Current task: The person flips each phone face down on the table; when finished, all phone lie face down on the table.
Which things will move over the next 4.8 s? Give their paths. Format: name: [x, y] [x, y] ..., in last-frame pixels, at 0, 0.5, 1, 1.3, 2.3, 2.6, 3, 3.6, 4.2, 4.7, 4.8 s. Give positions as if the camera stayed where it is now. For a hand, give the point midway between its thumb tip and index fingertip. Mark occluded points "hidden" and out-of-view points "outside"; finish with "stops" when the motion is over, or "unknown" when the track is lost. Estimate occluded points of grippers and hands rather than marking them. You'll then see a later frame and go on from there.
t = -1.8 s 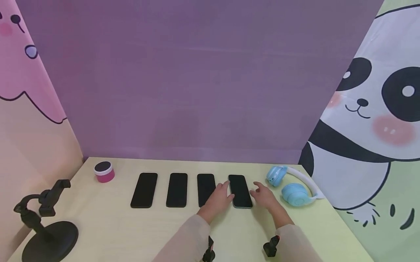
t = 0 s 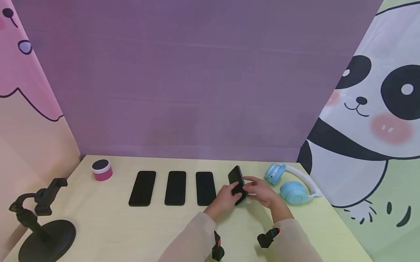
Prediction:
left hand: [247, 185] [247, 182] [245, 180] [239, 182] [236, 190] [235, 189] [217, 186] [210, 190] stops
right hand: [250, 180] [249, 181] [245, 183] [244, 188] [247, 190] [247, 188] [229, 185] [220, 188] stops

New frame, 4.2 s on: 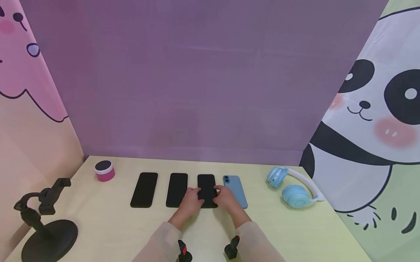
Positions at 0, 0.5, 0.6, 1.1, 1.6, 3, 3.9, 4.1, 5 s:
left hand: [211, 192] [211, 192] [211, 192] [215, 190] [219, 186] [215, 182] [209, 190] stops

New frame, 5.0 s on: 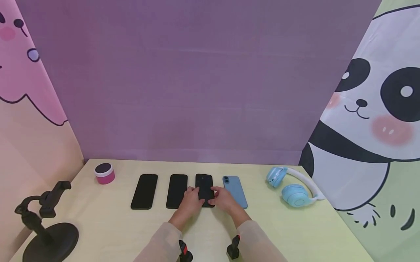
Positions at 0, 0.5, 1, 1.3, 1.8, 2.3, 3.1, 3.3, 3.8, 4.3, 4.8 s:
left hand: [210, 191] [209, 192] [186, 185] [179, 190] [179, 194] [179, 194] [180, 194] [182, 193] [184, 192] [185, 186] [187, 184]
right hand: [218, 192] [218, 191] [197, 188] [191, 192] [192, 194] [193, 192] [191, 187] [190, 186] stops

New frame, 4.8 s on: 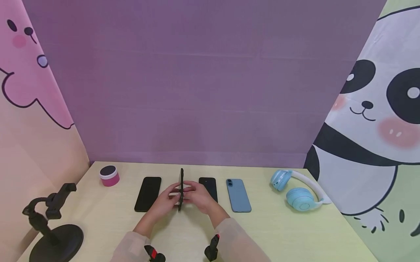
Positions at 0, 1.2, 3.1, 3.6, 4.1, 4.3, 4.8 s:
black smartphone: [181, 189] [174, 191] [174, 195] stops
left hand: [190, 186] [179, 191] [151, 198] stops
right hand: [192, 186] [188, 196] [162, 200] [162, 205] unknown

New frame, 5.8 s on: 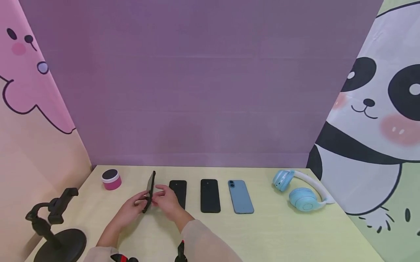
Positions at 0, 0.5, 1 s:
right hand: [163, 190] [159, 191] [158, 198]

